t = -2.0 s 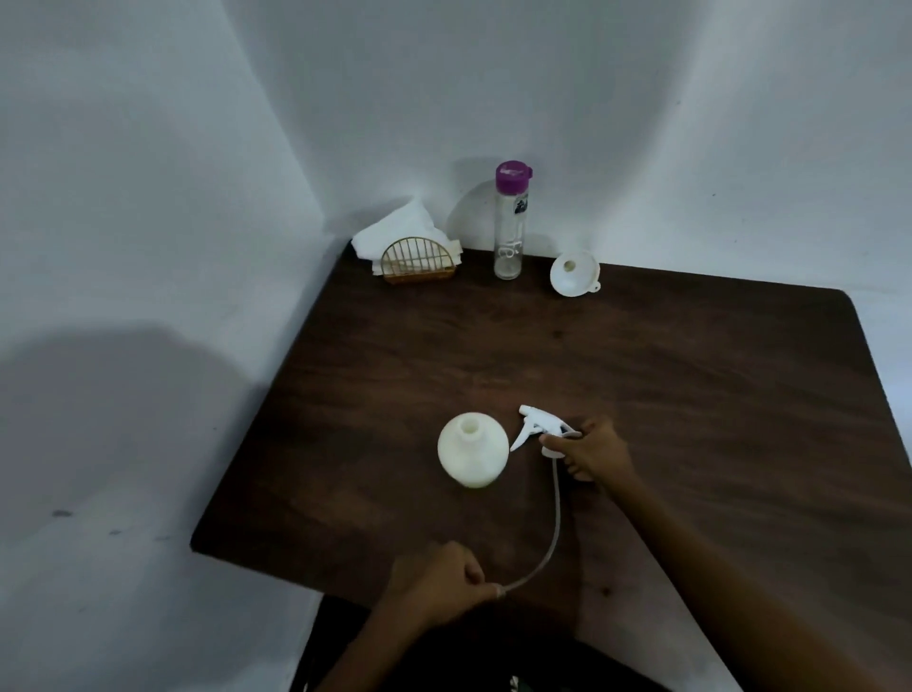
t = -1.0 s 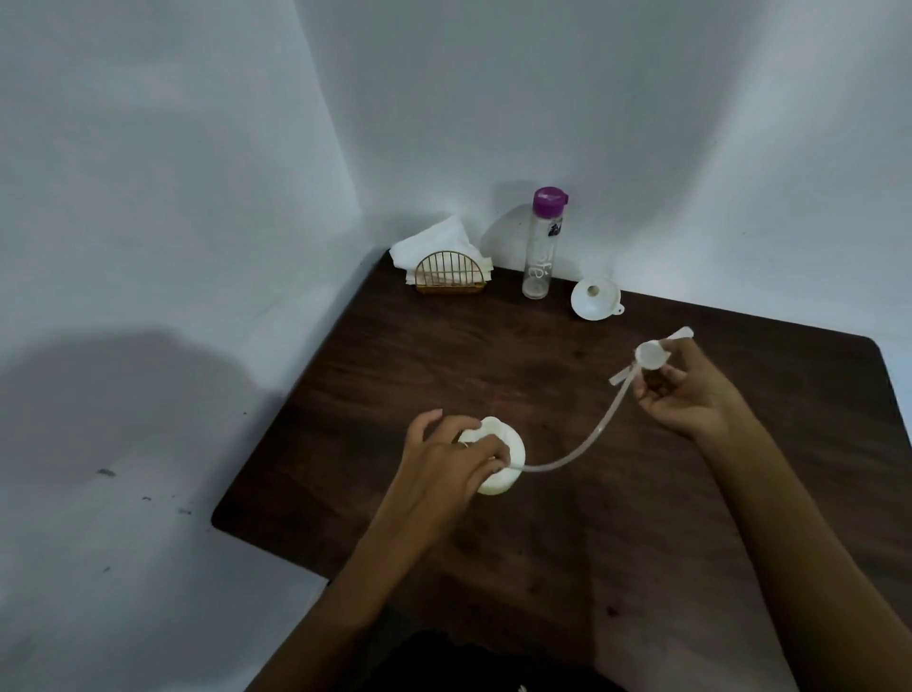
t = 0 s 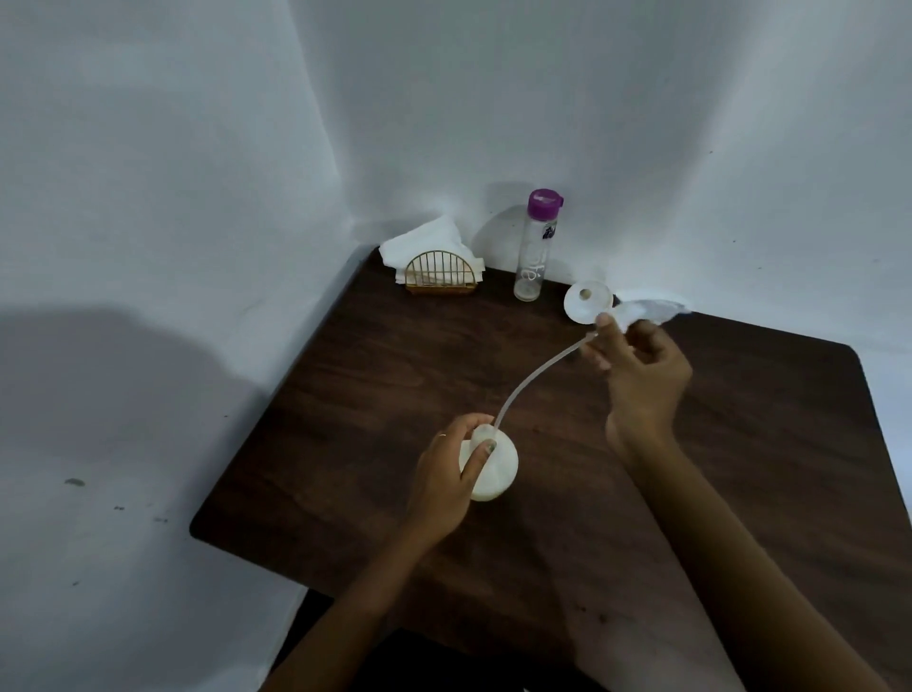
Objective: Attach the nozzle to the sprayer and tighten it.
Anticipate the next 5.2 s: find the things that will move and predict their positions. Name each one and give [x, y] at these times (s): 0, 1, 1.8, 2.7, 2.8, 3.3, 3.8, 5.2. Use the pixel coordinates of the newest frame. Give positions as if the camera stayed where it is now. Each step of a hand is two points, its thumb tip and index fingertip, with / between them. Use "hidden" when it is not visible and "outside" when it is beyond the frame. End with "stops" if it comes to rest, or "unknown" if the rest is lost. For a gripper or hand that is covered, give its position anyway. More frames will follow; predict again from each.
white trigger spray nozzle with tube: [634, 315] [491, 407] stops
left hand: [495, 442]/[490, 419] [489, 443]/[478, 422] [480, 448]/[478, 426] [492, 448]/[476, 429] [491, 447]/[474, 426] [481, 452]/[475, 428] [486, 451]/[471, 432] [485, 451]/[472, 440]
right hand: [606, 316]/[610, 318] [485, 439]/[477, 423] [464, 435]/[482, 420] [483, 439]/[477, 425] [480, 441]/[478, 426] [460, 432]/[486, 418] [470, 436]/[494, 423] [468, 444]/[485, 428]

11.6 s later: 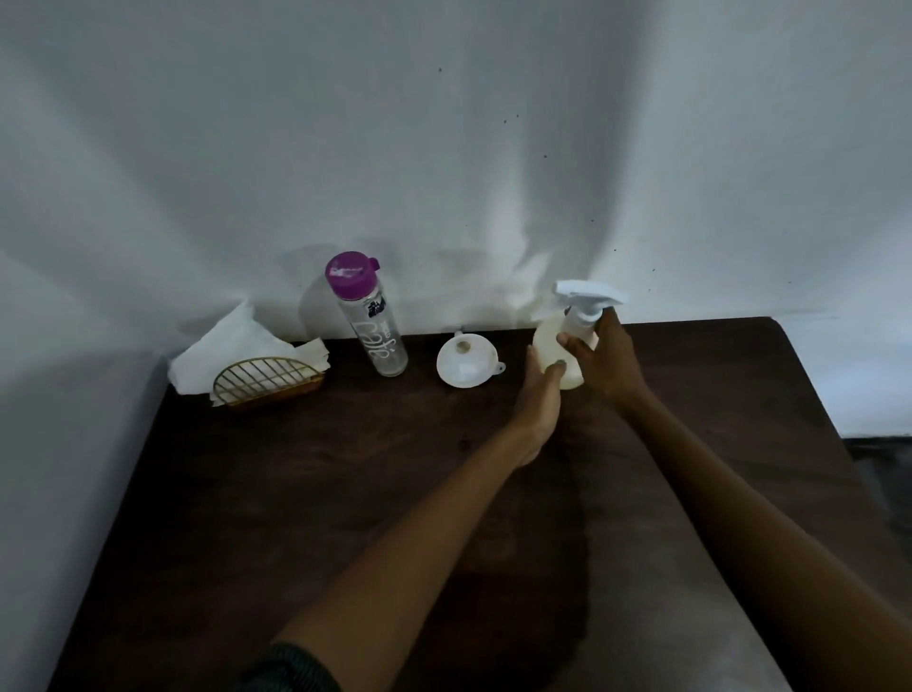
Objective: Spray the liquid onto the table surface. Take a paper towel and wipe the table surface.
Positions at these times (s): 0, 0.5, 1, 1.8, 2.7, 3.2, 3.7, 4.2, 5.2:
white paper towel: hidden hidden hidden hidden [223, 346] [232, 344] [239, 338] [227, 345] [319, 628]

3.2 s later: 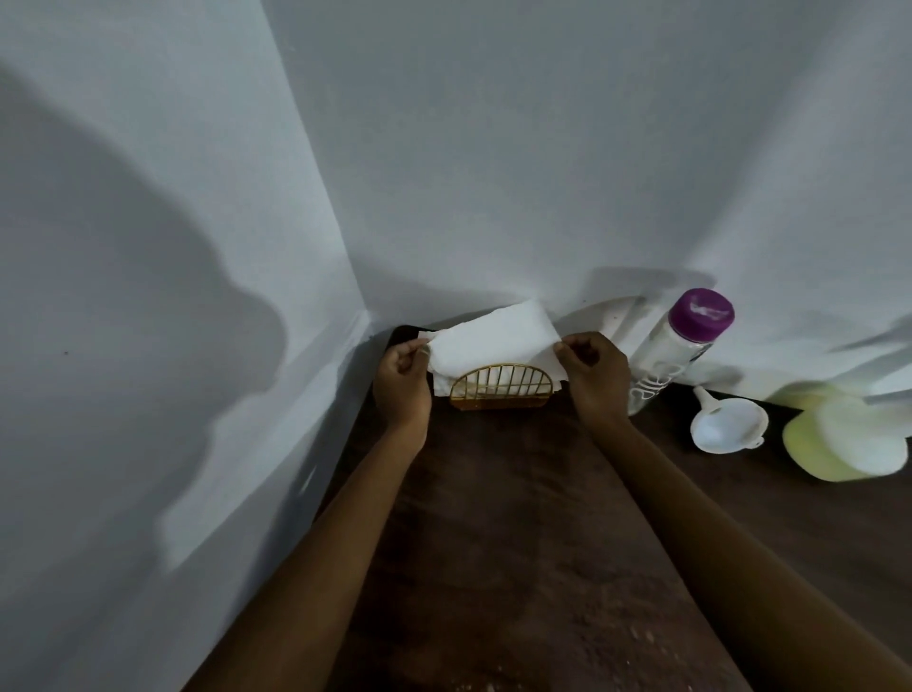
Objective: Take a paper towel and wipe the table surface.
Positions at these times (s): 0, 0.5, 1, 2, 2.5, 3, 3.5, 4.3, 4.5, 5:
white paper towel: [496, 342] [523, 342] [567, 358] outside outside outside outside outside outside outside
left hand: [422, 351]/[425, 344] [420, 352]/[424, 345] [421, 353]/[425, 343] outside outside outside outside outside outside outside
right hand: [562, 341]/[562, 341] [582, 338]/[581, 338] [622, 343]/[626, 355] outside outside outside outside outside outside outside

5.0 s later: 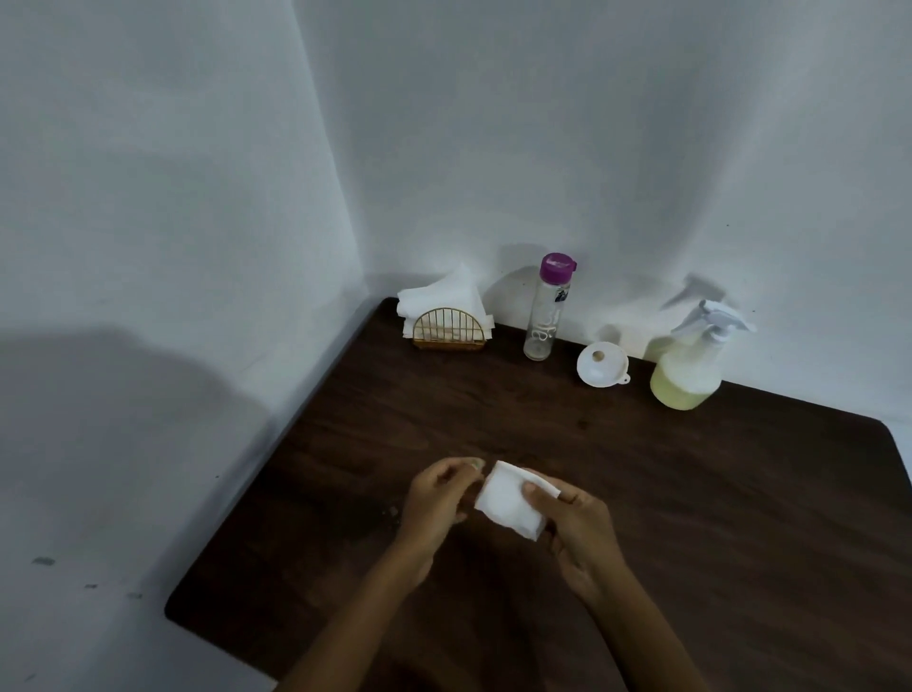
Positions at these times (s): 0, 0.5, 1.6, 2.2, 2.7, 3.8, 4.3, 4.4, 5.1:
white paper towel: [514, 498] [545, 431] [461, 403] [373, 515] [481, 428] [364, 610] [529, 449] [435, 512] [545, 475]
left hand: [473, 466]/[479, 460] [343, 486]/[327, 468] [341, 478]/[328, 461] [335, 483]/[331, 462] [337, 482]/[335, 465] [348, 484]/[334, 465] [352, 487]/[335, 468] [352, 488]/[334, 468] [384, 496]/[371, 464]
right hand: [526, 491]/[521, 474] [561, 429]/[554, 409] [446, 434]/[448, 411] [388, 550]/[363, 529] [454, 459]/[466, 443] [365, 662]/[344, 649] [516, 485]/[512, 454] [438, 549]/[427, 526] [515, 505]/[517, 486]

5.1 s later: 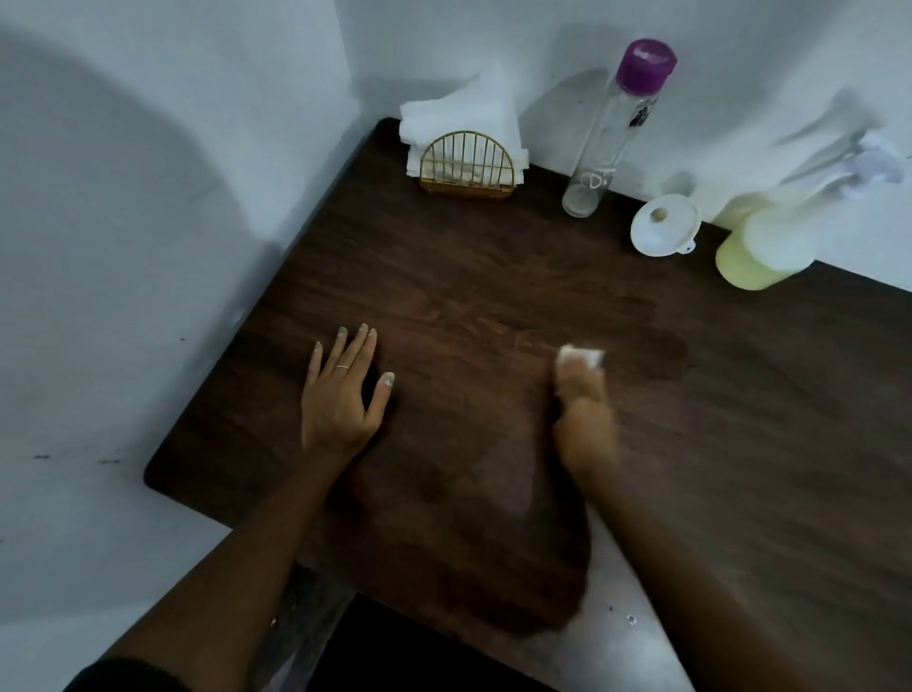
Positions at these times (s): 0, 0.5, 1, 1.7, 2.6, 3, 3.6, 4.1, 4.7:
white paper towel: [580, 358] [604, 372] [434, 512] [554, 468] [552, 474] [563, 478] [538, 470] [531, 438] [568, 309]
left hand: [386, 372]/[369, 334] [400, 381]/[387, 341] [400, 378]/[387, 341] [404, 380]/[385, 344] [538, 460]/[544, 456] [550, 468]/[550, 467] [535, 454]/[537, 447] [485, 424]/[491, 417] [351, 389]/[329, 357]
right hand: [540, 389]/[543, 368] [611, 407]/[599, 371] [446, 553]/[426, 529] [521, 517]/[526, 472] [556, 473]/[551, 452] [565, 473]/[570, 466] [578, 466]/[572, 440] [542, 430]/[542, 416] [560, 338]/[561, 312]

